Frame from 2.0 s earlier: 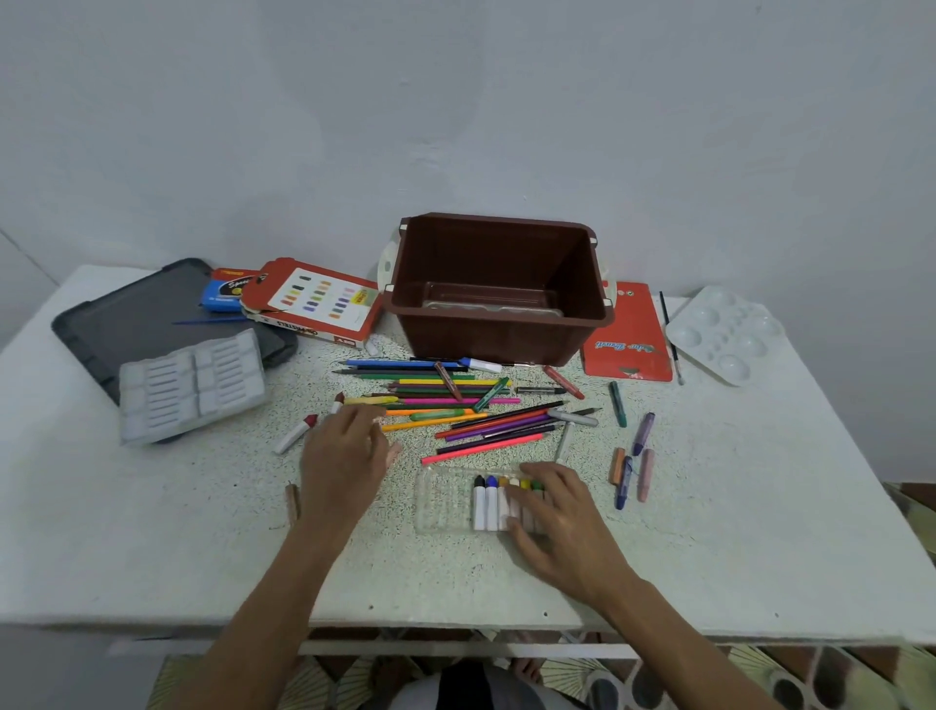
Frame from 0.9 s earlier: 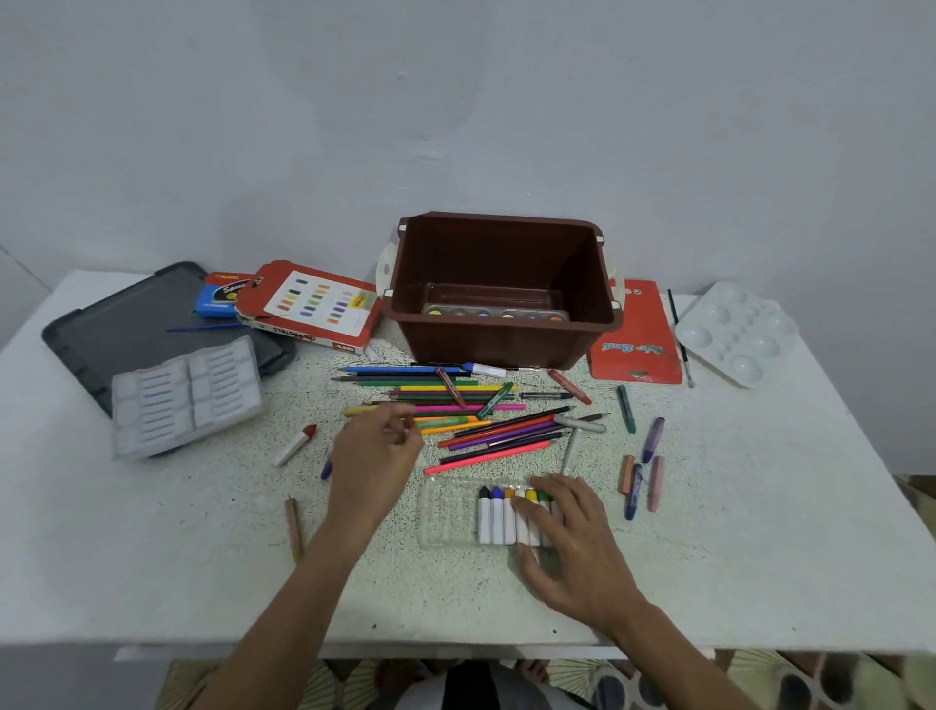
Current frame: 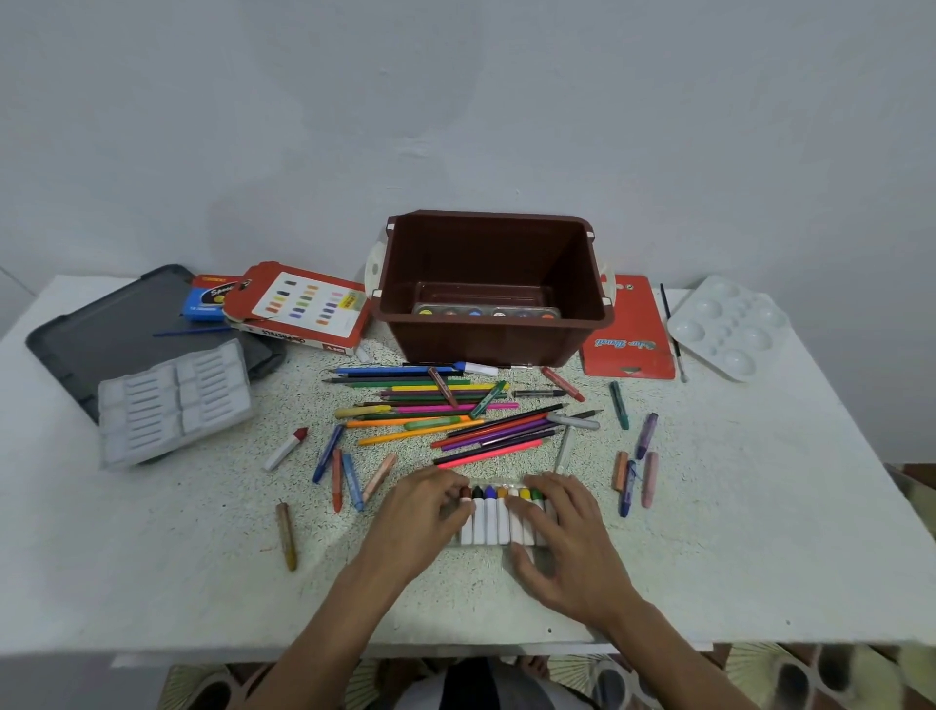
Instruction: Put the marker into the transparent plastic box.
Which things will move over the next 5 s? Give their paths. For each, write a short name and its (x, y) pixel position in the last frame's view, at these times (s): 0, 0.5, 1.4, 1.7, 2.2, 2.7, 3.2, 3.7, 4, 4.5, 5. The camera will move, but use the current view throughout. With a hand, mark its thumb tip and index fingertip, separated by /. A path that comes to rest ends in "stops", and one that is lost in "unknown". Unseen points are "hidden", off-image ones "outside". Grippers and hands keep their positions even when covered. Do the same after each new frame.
white marker with red cap: (285, 449) (285, 449) hidden hidden (303, 430) (349, 430) (447, 489) (453, 514) stops
left hand: (474, 499)/(472, 475) (465, 515)/(465, 486) (321, 442)/(289, 425) (319, 459)/(301, 437) (291, 454)/(297, 429) (366, 417)/(365, 398) (457, 479)/(448, 457) (465, 503)/(460, 474) (461, 506)/(457, 472) (457, 510)/(456, 487) (451, 507)/(449, 485)

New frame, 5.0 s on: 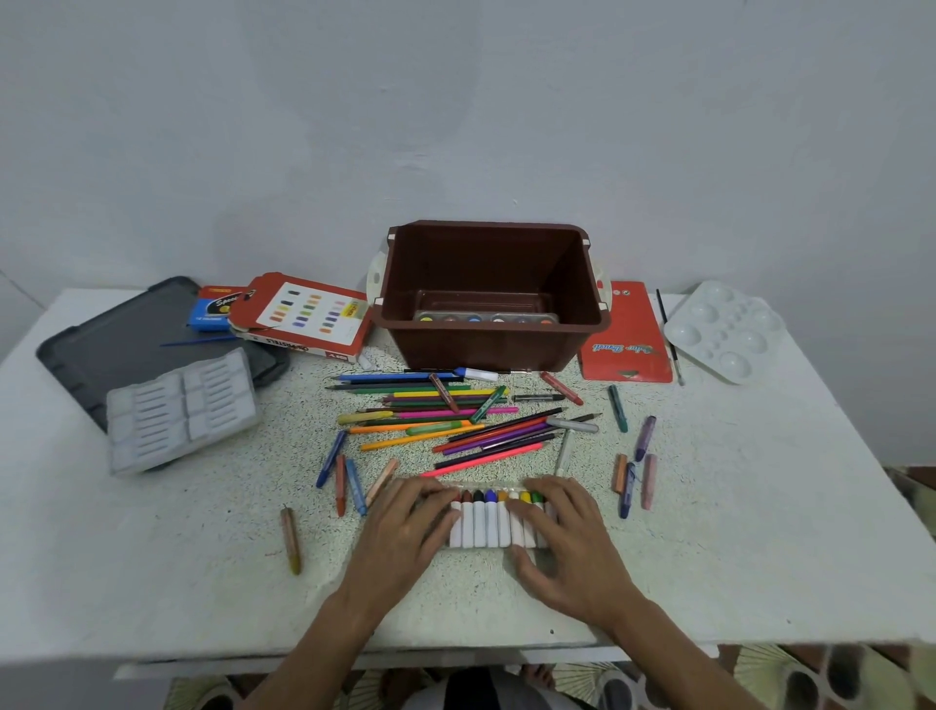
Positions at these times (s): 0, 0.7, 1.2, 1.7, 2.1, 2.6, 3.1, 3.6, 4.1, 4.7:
white marker with blue cap: (477, 373) (477, 373) (469, 374) (476, 375) (467, 429) (444, 508) (444, 518) stops
left hand: (452, 509)/(451, 488) (445, 499)/(440, 453) (476, 535)/(448, 458) (474, 539)/(449, 463) (472, 556)/(437, 456) (471, 554)/(419, 445) (472, 557)/(423, 445) (467, 552)/(421, 448) (468, 558)/(423, 448) (472, 565)/(427, 447)
right hand: (510, 546)/(511, 502) (493, 385)/(486, 377) (485, 389)/(478, 373) (490, 382)/(483, 372) (463, 432)/(454, 402) (438, 491)/(435, 471) (438, 504)/(435, 479) (432, 515)/(428, 472) (436, 521)/(443, 506) (470, 508)/(465, 494)

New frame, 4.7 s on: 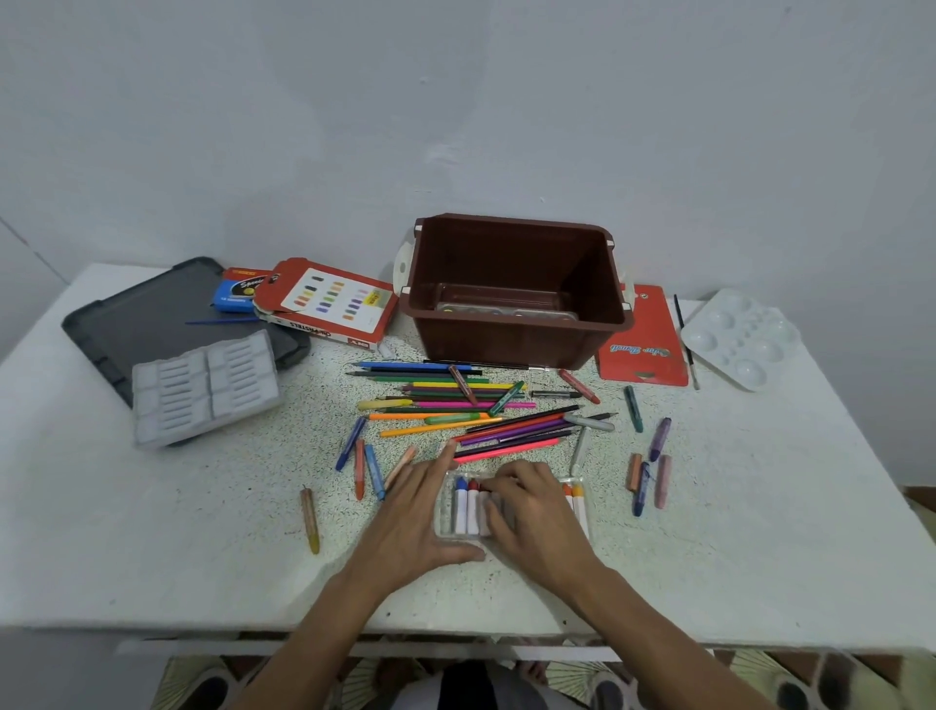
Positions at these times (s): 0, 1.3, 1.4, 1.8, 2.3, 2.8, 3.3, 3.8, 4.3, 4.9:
white marker with green cap: hidden hidden hidden hidden (374, 339) (375, 345) (389, 361) (434, 438) (447, 482) (444, 488)
left hand: (489, 553)/(449, 436) (407, 366)/(401, 356) (393, 359)/(390, 354) (390, 358)/(380, 352) (363, 354)/(363, 353) (364, 353)/(366, 348) (375, 375)/(390, 386) (429, 457)/(427, 426) (438, 493)/(456, 452) (436, 491)/(463, 446)
right hand: (488, 498)/(484, 484) (463, 396)/(459, 378) (443, 385)/(439, 369) (417, 373)/(412, 357) (420, 378)/(415, 358) (431, 380)/(424, 359) (457, 414)/(450, 394) (495, 519)/(498, 485) (502, 531)/(506, 493) (501, 532)/(504, 494)

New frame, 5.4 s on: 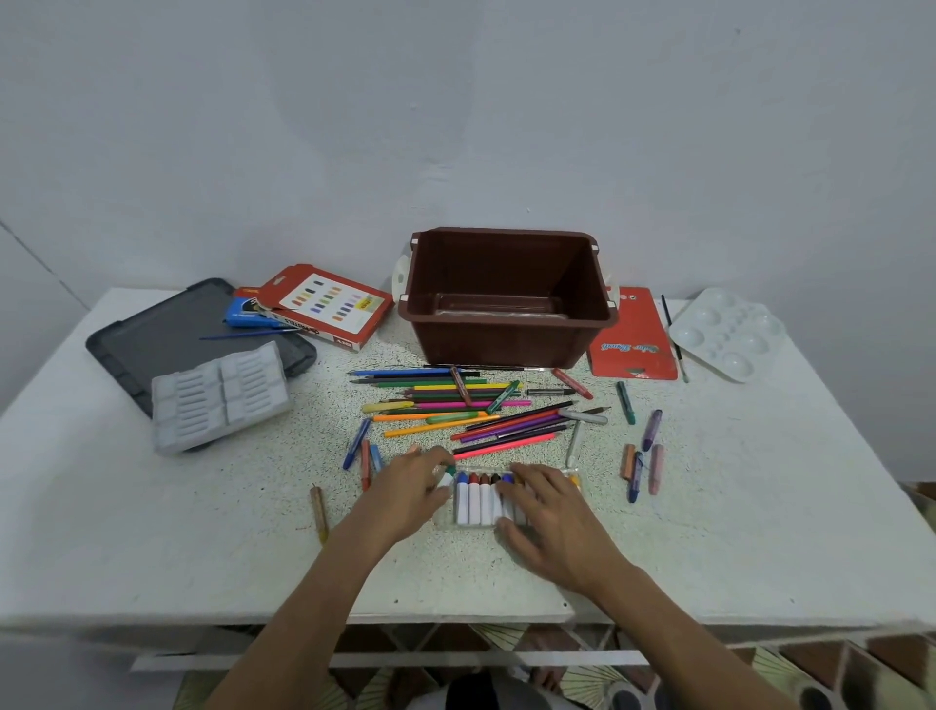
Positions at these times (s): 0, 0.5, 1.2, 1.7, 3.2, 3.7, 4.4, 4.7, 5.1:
white marker with green cap: (445, 479) (451, 479) (452, 504) hidden (447, 490) stops
left hand: (449, 485)/(456, 461) (459, 478)/(456, 451) (456, 491)/(454, 462) (461, 497)/(466, 469) (501, 547)/(498, 485) (502, 544)/(502, 488) (326, 363)/(335, 356) (249, 313)/(260, 315) (235, 299)/(230, 294)
right hand: (501, 519)/(503, 485) (501, 519)/(502, 485) (501, 519)/(503, 485) (498, 528)/(504, 482) (524, 547)/(529, 486) (528, 541)/(536, 483) (391, 379)/(393, 354) (321, 304)/(334, 294) (316, 258)/(339, 264)

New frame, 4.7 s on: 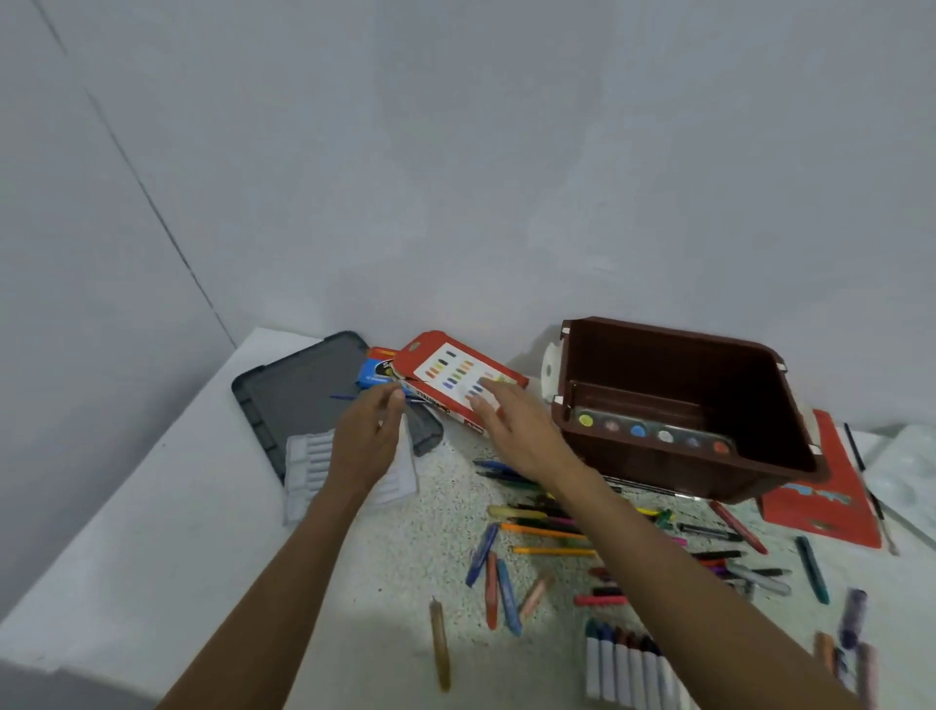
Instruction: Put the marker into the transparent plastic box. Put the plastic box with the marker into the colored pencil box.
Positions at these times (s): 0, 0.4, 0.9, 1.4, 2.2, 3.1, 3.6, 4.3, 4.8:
blue and red water colour box: (382, 370) (382, 370) (384, 371) (388, 368) (346, 384) (340, 387) (383, 379) (564, 484) (673, 584)
red box with colour chart: (459, 379) (455, 382) (451, 384) (458, 376) (495, 413) stops
left hand: (395, 392)/(401, 392) (373, 364)/(367, 356) (385, 361)/(366, 347) (361, 357)/(352, 343) (291, 380)/(274, 370) (283, 382)/(265, 374) (320, 382)/(309, 370) (466, 461)/(482, 455) (622, 585)/(613, 527)
right hand: (473, 398)/(479, 381) (459, 335)/(475, 338) (424, 361)/(453, 334) (424, 382)/(460, 332) (448, 402)/(499, 375) (459, 406)/(496, 378) (458, 365)/(470, 353) (663, 502)/(664, 462) (762, 638)/(759, 597)

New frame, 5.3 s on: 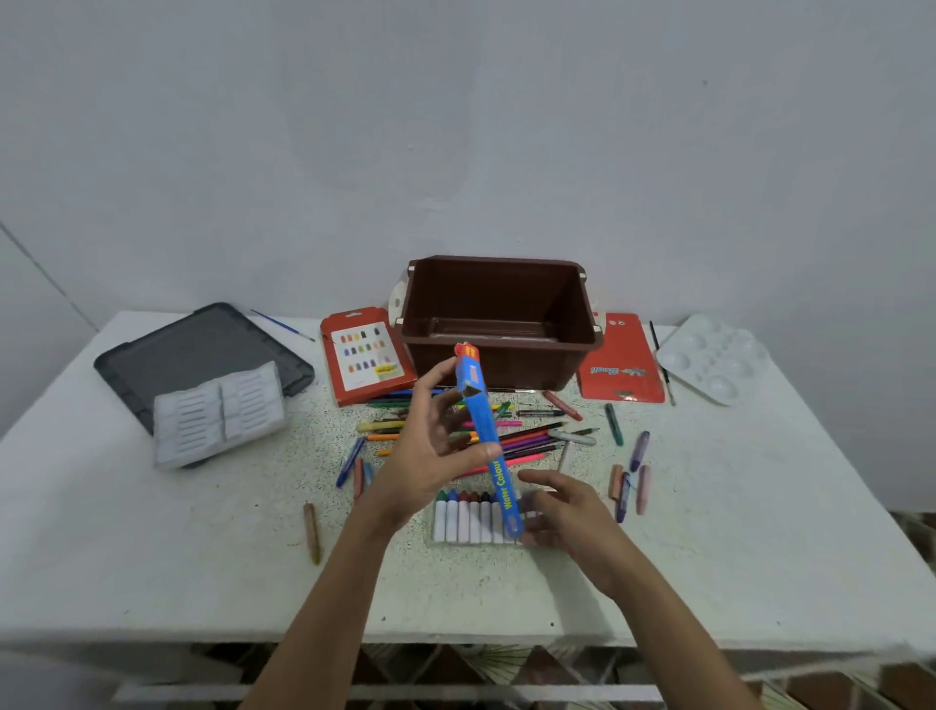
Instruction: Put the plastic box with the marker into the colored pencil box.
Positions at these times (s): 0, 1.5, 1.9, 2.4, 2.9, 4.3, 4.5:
white marker with red cap: (464, 518) (464, 518) (464, 518) (464, 518) (464, 518) (464, 518) (571, 543)
white marker with blue cap: (452, 518) (452, 518) (452, 518) (452, 518) (452, 518) (452, 518) (559, 541)
white marker with green cap: (440, 518) (440, 518) (440, 518) (440, 518) (440, 518) (440, 518) (548, 540)
transparent plastic marker tray: (499, 520) (499, 520) (499, 520) (496, 525) (519, 524) (613, 542) (604, 547)
blue and red water colour box: (488, 439) (447, 494) (421, 494) (385, 494) (390, 496) (459, 530) (457, 526)
left hand: (497, 453)/(463, 363) (488, 531)/(517, 449) (465, 528)/(487, 446) (430, 527)/(446, 434) (433, 532)/(450, 440) (502, 571)/(521, 486) (495, 569)/(517, 483)
right hand: (529, 496)/(516, 476) (536, 487)/(513, 480) (522, 489)/(502, 470) (479, 559)/(485, 488) (501, 547)/(497, 494) (606, 580)/(593, 520) (592, 578)/(579, 518)

